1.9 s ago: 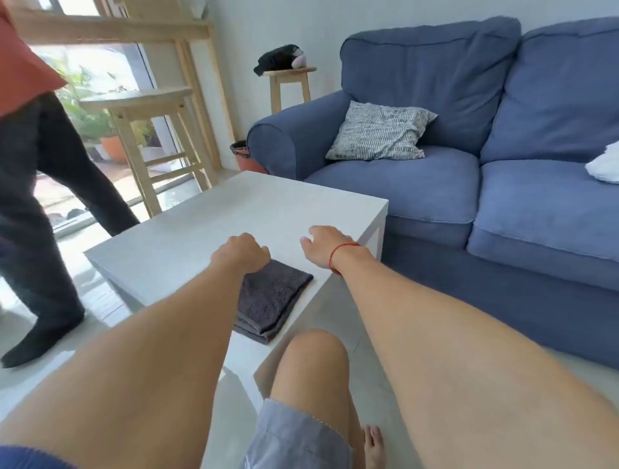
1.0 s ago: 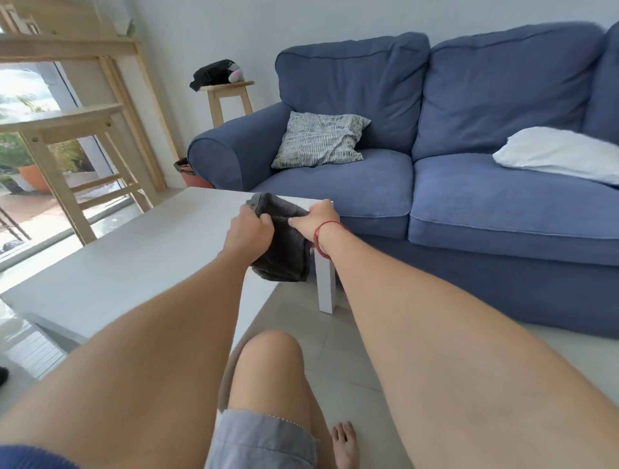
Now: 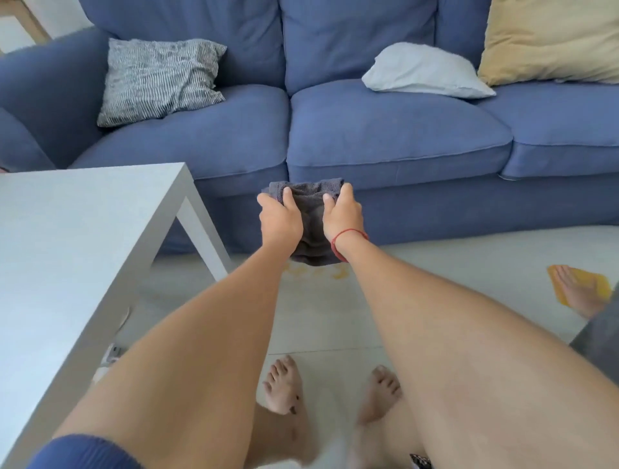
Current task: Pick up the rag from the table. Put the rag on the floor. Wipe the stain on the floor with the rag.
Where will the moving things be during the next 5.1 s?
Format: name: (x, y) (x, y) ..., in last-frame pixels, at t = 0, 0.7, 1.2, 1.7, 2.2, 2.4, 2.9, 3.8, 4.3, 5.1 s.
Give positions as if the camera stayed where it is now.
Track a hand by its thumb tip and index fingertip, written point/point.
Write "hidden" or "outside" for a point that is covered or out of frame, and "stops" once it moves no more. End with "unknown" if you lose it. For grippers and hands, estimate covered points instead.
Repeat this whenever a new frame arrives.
dark gray folded rag: (310, 221) (323, 304) (324, 311) (323, 291) (326, 304) (329, 293) (306, 300) (304, 297) (308, 282) (293, 282)
left hand: (283, 188)/(277, 200) (305, 279)/(291, 292) (290, 289)/(276, 284) (286, 294)/(275, 284) (271, 288)/(258, 280) (269, 289)/(254, 280) (268, 289)/(255, 280) (267, 290)/(254, 280) (247, 292)/(224, 294) (246, 294)/(226, 293)
right hand: (331, 192)/(337, 197) (331, 280)/(344, 280) (308, 301)/(312, 286) (308, 281)/(313, 268) (310, 300)/(312, 288) (313, 287)/(318, 275) (289, 299)/(290, 288) (288, 297)/(287, 288) (291, 275)/(295, 265) (274, 279)/(281, 265)

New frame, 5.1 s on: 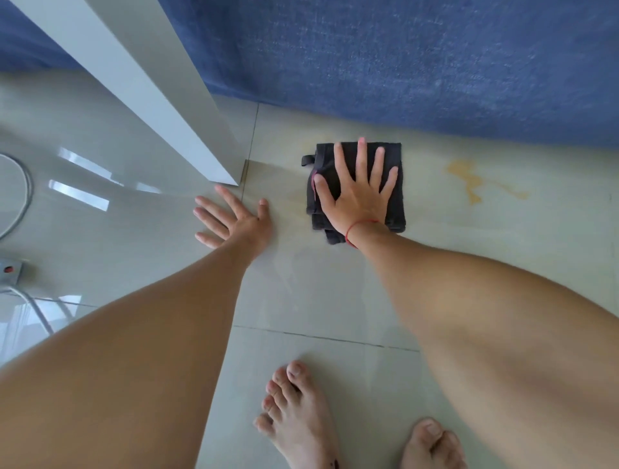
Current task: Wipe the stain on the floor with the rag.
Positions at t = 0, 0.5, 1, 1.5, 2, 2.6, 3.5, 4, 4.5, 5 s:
dark gray folded rag: (357, 190) (346, 232) (333, 186) (380, 215) (311, 227) (318, 175) (285, 230) (359, 211) (371, 236) (394, 189)
left hand: (260, 198)/(220, 186) (258, 200)/(219, 188) (256, 200)/(218, 188) (237, 204)/(210, 184) (234, 208)/(211, 185) (233, 208)/(210, 185) (213, 214)/(193, 188) (216, 214)/(195, 189) (287, 212)/(264, 191) (316, 193)/(304, 162)
right hand: (320, 178)/(339, 147) (317, 241)/(315, 211) (296, 181)/(304, 150) (350, 207)/(351, 178) (281, 240)/(277, 216) (279, 177)/(282, 149) (250, 240)/(252, 215) (319, 203)/(332, 178) (345, 238)/(343, 210) (363, 176)/(376, 150)

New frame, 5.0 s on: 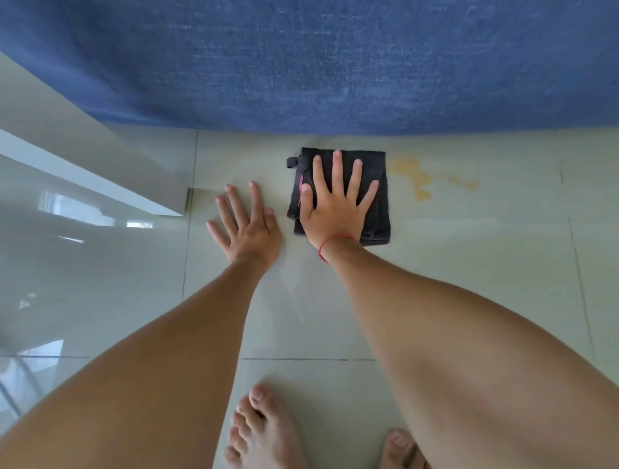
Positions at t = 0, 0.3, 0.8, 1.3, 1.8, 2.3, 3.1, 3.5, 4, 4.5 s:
dark gray folded rag: (341, 195) (381, 235) (404, 183) (439, 221) (392, 185) (464, 226) (396, 209) (476, 210) (338, 204) (427, 215)
left hand: (264, 210)/(249, 181) (275, 197)/(259, 171) (312, 189)/(299, 162) (312, 189)/(300, 162) (312, 189)/(300, 160) (336, 186)/(320, 156) (331, 187)/(314, 154) (277, 195)/(260, 168) (269, 194)/(258, 168) (284, 221)/(268, 191)
right hand: (308, 187)/(318, 159) (354, 230)/(361, 201) (373, 165)/(392, 140) (417, 212)/(425, 182) (357, 179)/(370, 151) (439, 218)/(448, 190) (365, 214)/(363, 186) (447, 196)/(456, 170) (305, 210)/(304, 182) (400, 202)/(410, 176)

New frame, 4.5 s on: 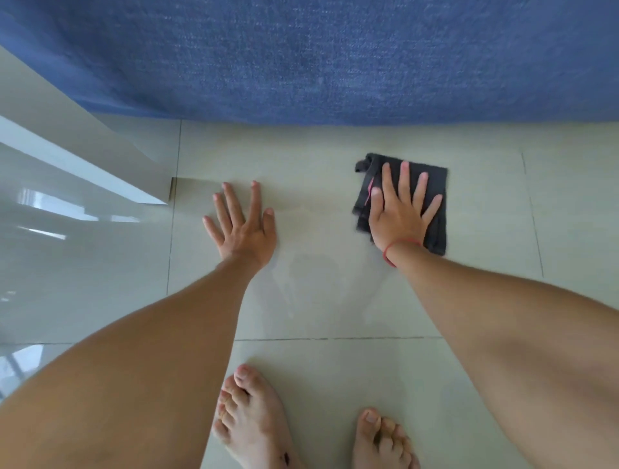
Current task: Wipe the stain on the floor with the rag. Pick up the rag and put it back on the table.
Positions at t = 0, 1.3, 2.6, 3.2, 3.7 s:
dark gray folded rag: (402, 203) (329, 227) hidden hidden hidden
left hand: (267, 209)/(252, 181) (314, 209)/(293, 204) unknown
right hand: (377, 191)/(387, 166) (340, 212)/(359, 208) unknown

